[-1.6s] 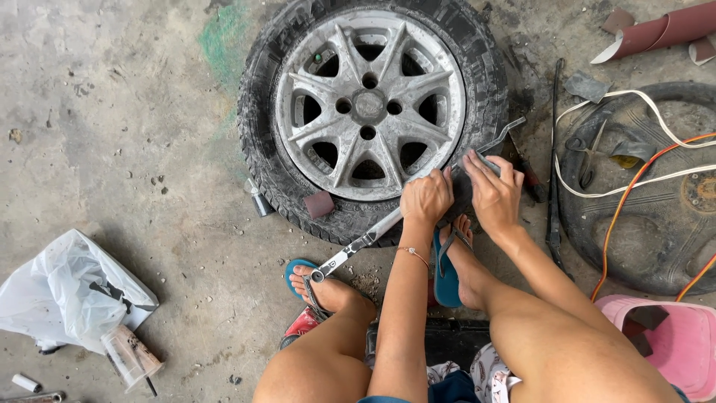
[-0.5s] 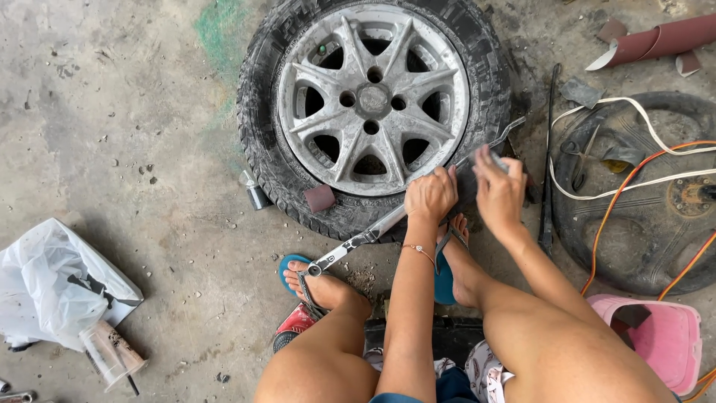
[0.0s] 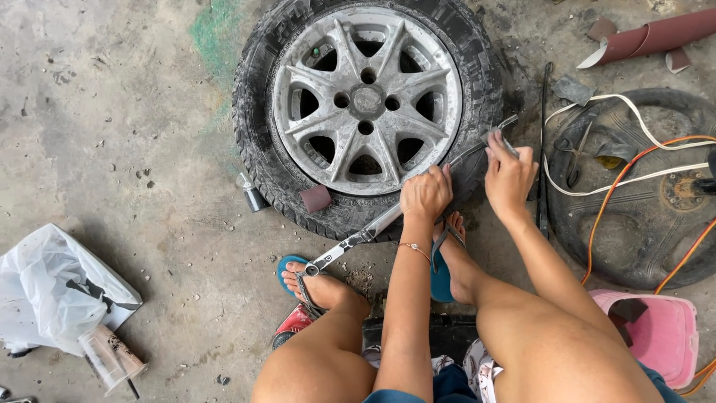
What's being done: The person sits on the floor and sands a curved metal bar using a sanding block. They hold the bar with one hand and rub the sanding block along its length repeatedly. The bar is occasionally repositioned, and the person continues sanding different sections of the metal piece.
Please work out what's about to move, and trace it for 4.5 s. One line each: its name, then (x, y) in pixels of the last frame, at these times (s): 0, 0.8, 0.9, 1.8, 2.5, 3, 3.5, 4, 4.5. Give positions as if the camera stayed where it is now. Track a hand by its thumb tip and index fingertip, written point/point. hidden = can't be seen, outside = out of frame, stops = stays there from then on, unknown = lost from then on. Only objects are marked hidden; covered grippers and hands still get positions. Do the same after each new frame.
maroon and grey sandpaper piece: (505, 144) (487, 156) (496, 148) (508, 147) (537, 138) (517, 136) (503, 126) (493, 140) (457, 166)
right hand: (489, 152)/(489, 139) (473, 165)/(466, 153) (480, 156)/(480, 144) (494, 154)/(492, 142) (525, 142)/(524, 125) (509, 144)/(504, 132) (505, 136)/(505, 132) (501, 144)/(501, 144) (463, 170)/(464, 167)

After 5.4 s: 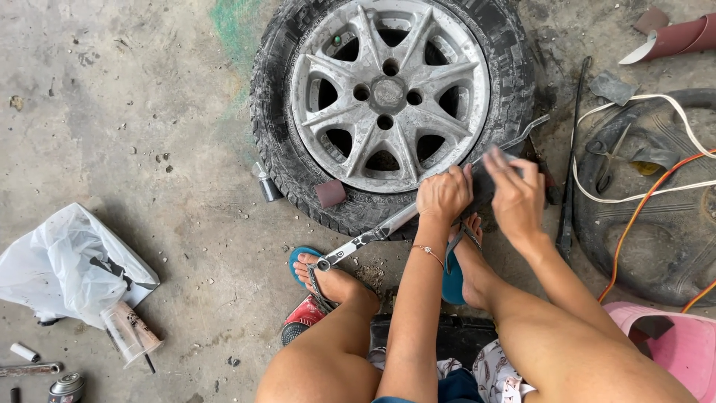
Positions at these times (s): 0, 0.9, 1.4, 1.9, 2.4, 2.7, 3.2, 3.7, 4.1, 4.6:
maroon and grey sandpaper piece: (502, 160) (508, 155) (507, 156) (523, 144) (508, 157) (509, 153) (500, 160) (519, 139) (506, 158) (533, 144)
right hand: (498, 173)/(484, 157) (500, 183)/(487, 155) (500, 184)/(490, 154) (516, 177)/(509, 142) (504, 181)/(491, 154) (504, 178)/(492, 149) (490, 195)/(485, 160) (511, 173)/(510, 138) (501, 191)/(495, 154) (525, 176)/(523, 143)

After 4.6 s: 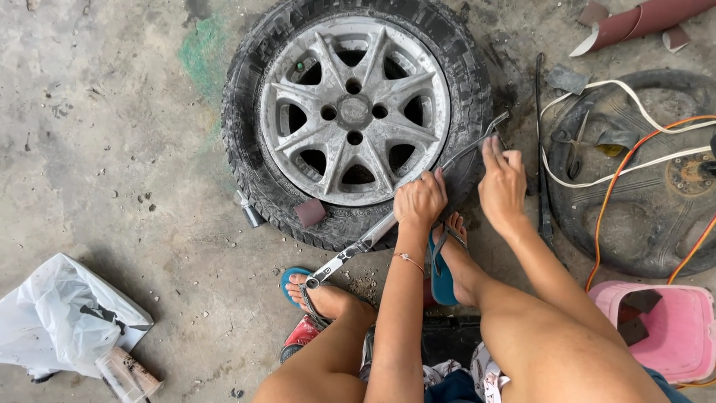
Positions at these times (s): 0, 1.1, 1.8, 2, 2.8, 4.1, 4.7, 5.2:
maroon and grey sandpaper piece: (496, 142) (493, 141) (483, 151) (496, 154) (476, 139) (462, 155) (456, 154) (454, 155)
right hand: (493, 173)/(486, 142) (485, 163)/(483, 147) (484, 155)/(484, 148) (488, 159)/(494, 151) (481, 171)/(468, 142) (471, 190)/(453, 156) (460, 185)/(446, 156) (472, 184)/(446, 159)

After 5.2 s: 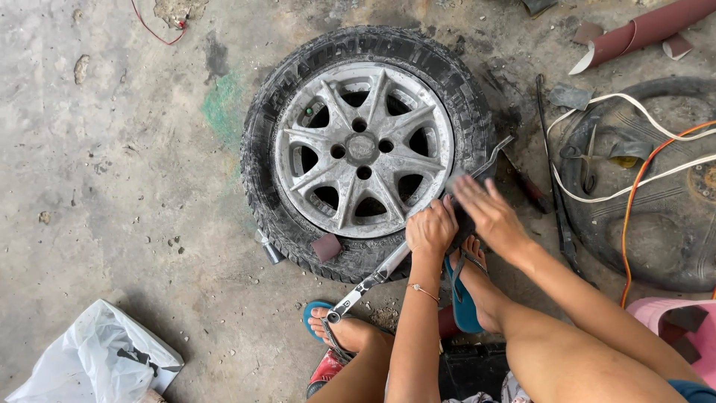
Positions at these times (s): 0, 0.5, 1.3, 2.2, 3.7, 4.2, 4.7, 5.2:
curved metal wiper arm: (427, 224) (426, 224) (429, 224) (428, 225) (501, 184) (520, 197) (483, 189) (506, 172)
maroon and grey sandpaper piece: (460, 184) (526, 141) (468, 192) (462, 181) (603, 220) (700, 177) (504, 148) (559, 69)
left hand: (450, 199)/(441, 216) (447, 200)/(437, 217) (451, 198)/(441, 215) (447, 198)/(439, 214) (525, 171)/(500, 193) (544, 181)/(523, 210) (482, 196)/(483, 213) (509, 175)/(503, 197)
right hand: (481, 210)/(452, 188) (532, 173)/(523, 142) (483, 200)/(469, 188) (467, 199)/(455, 180) (612, 223)/(630, 190) outside (541, 153)/(507, 152) (591, 89)/(575, 85)

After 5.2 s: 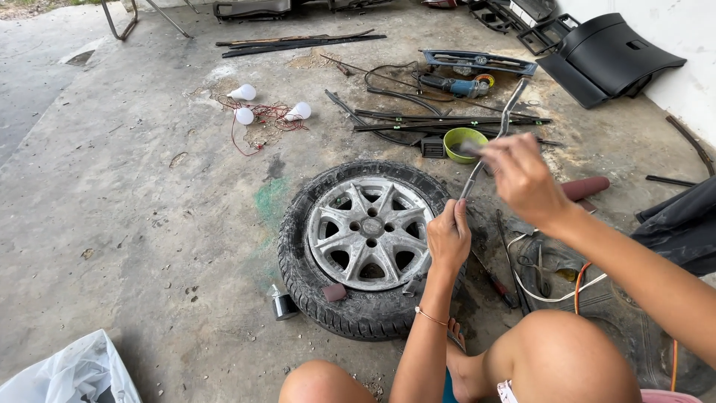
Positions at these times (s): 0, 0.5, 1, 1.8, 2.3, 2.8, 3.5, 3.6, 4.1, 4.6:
curved metal wiper arm: (460, 203) (473, 203) (475, 203) (464, 198) (460, 198) (457, 195) (452, 193) (452, 192) (453, 191) (461, 202)
maroon and grey sandpaper piece: (474, 149) (502, 150) (519, 139) (485, 147) (475, 155) (475, 146) (481, 128) (457, 165) (457, 157) (471, 137)
left hand: (461, 201)/(460, 221) (473, 200)/(472, 220) (475, 204)/(473, 221) (462, 198)/(461, 221) (460, 197)/(460, 220) (457, 195)/(456, 219) (454, 194)/(453, 218) (449, 194)/(452, 219) (450, 196)/(454, 214) (454, 205)/(467, 218)
right hand: (487, 157)/(482, 156) (517, 161)/(512, 159) (531, 145)/(525, 143) (499, 157)/(495, 158) (495, 162)/(488, 164) (492, 155)/(487, 157) (490, 134)/(485, 138) (473, 174)/(466, 173) (483, 164)/(463, 158) (481, 147)/(478, 141)

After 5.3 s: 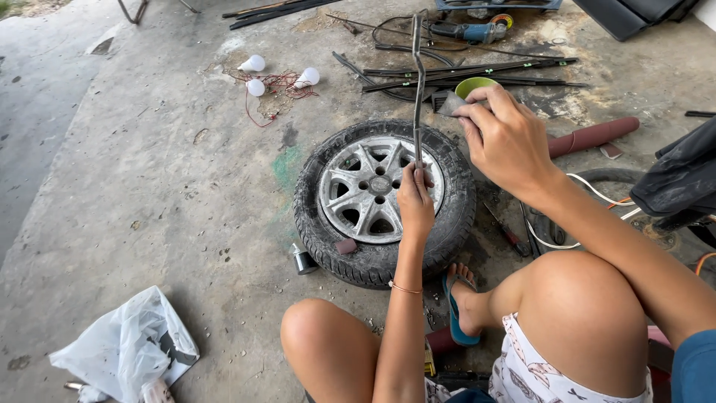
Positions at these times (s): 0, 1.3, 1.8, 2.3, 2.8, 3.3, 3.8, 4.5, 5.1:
curved metal wiper arm: (417, 157) (435, 209) (433, 218) (436, 227) (432, 231) (431, 236) (435, 233) (441, 236) (439, 239)
maroon and grey sandpaper piece: (452, 105) (481, 187) (457, 197) (452, 198) (444, 207) (439, 213) (477, 203) (472, 206) (448, 219)
left hand: (416, 172)/(426, 168) (429, 214)/(431, 210) (435, 219)/(428, 220) (436, 248)/(428, 228) (418, 258)/(409, 242) (421, 264)/(407, 249) (423, 254)/(409, 241) (430, 250)/(424, 243) (430, 248)/(424, 244)
right hand: (463, 117)/(461, 117) (485, 194)/(486, 191) (459, 200)/(460, 199) (453, 202)/(451, 192) (441, 210)/(440, 203) (437, 218)/(447, 214) (477, 205)/(487, 203) (473, 208)/(478, 206) (439, 222)/(442, 220)

